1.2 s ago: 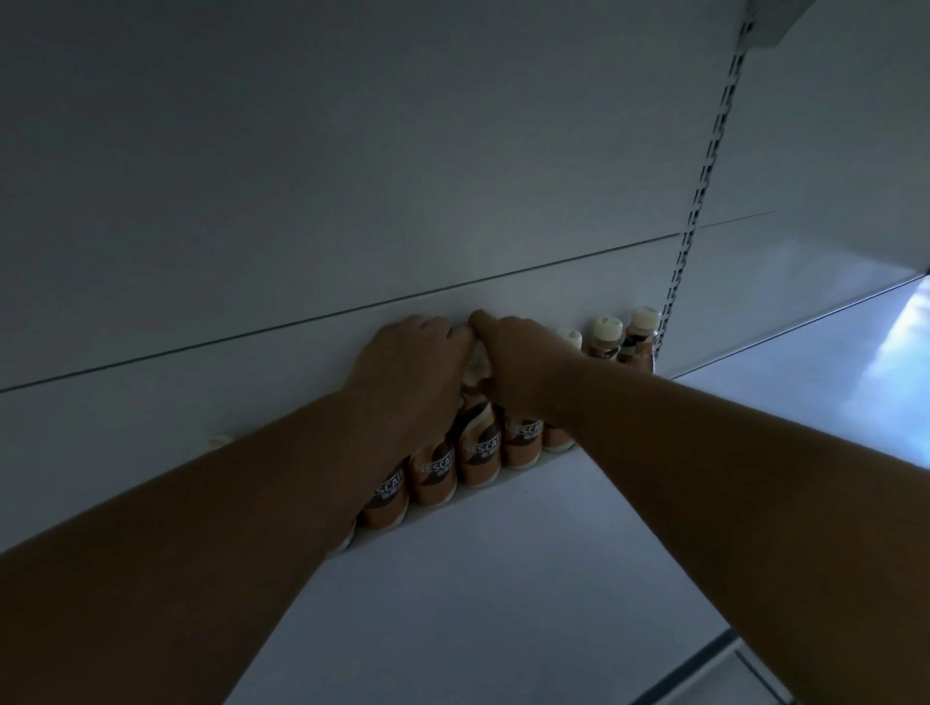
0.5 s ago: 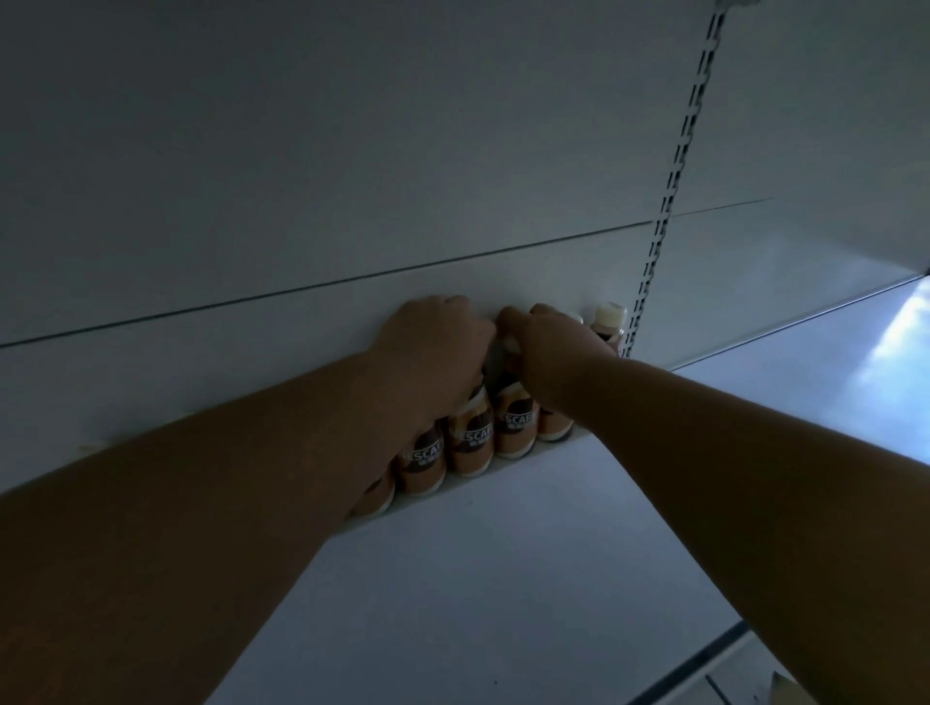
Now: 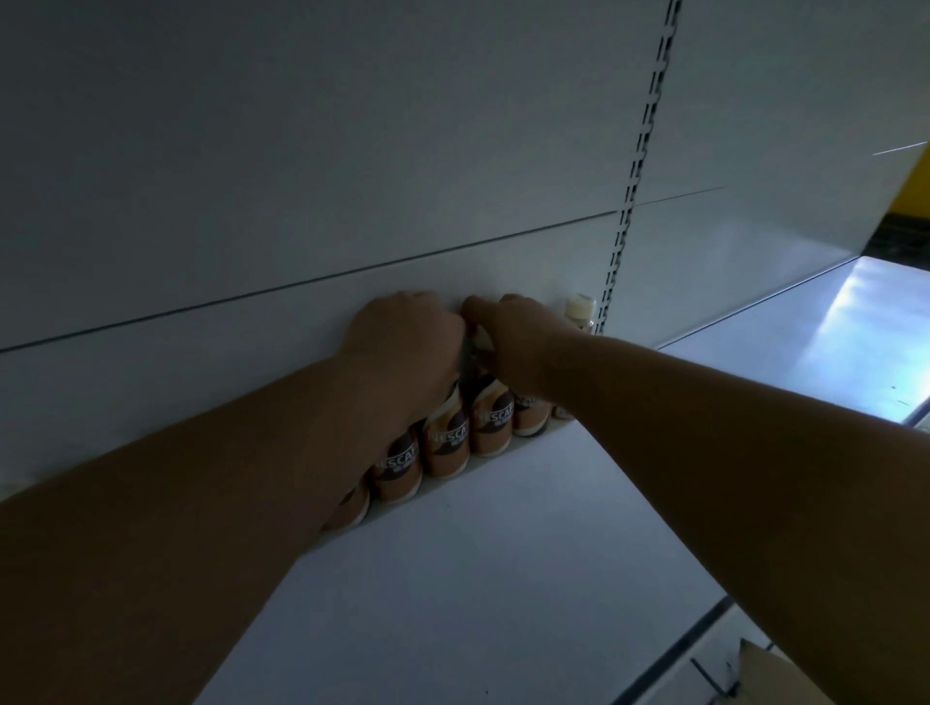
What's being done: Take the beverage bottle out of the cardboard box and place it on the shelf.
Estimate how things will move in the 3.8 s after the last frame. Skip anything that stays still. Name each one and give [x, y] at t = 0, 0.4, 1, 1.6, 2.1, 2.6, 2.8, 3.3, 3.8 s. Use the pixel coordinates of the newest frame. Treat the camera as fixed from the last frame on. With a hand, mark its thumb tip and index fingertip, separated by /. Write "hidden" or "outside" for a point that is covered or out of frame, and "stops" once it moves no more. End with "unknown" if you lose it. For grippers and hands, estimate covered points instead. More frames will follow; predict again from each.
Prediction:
Nescafe coffee bottle: [575, 329] [575, 329] [577, 376] [591, 372] [580, 376] [583, 380] [581, 381] [576, 371] [577, 373]
Nescafe coffee bottle: [532, 410] [532, 410] [539, 387] [549, 386] [538, 387] stops
Nescafe coffee bottle: [445, 429] [444, 428] [463, 441] stops
left hand: [455, 352]/[451, 330] [462, 357]/[452, 331] [548, 323]/[551, 304] [572, 318]/[558, 313] [556, 322]/[553, 308] [550, 321]/[552, 306] [548, 320]/[553, 303] [551, 318]/[549, 305] [553, 320]/[547, 308]
right hand: [473, 347]/[459, 316] [477, 349]/[466, 312] [572, 326]/[561, 310] [599, 321]/[583, 300] [566, 322]/[569, 300] [553, 320]/[578, 302] [563, 323]/[566, 303] [555, 317]/[564, 297] [560, 311]/[574, 279]

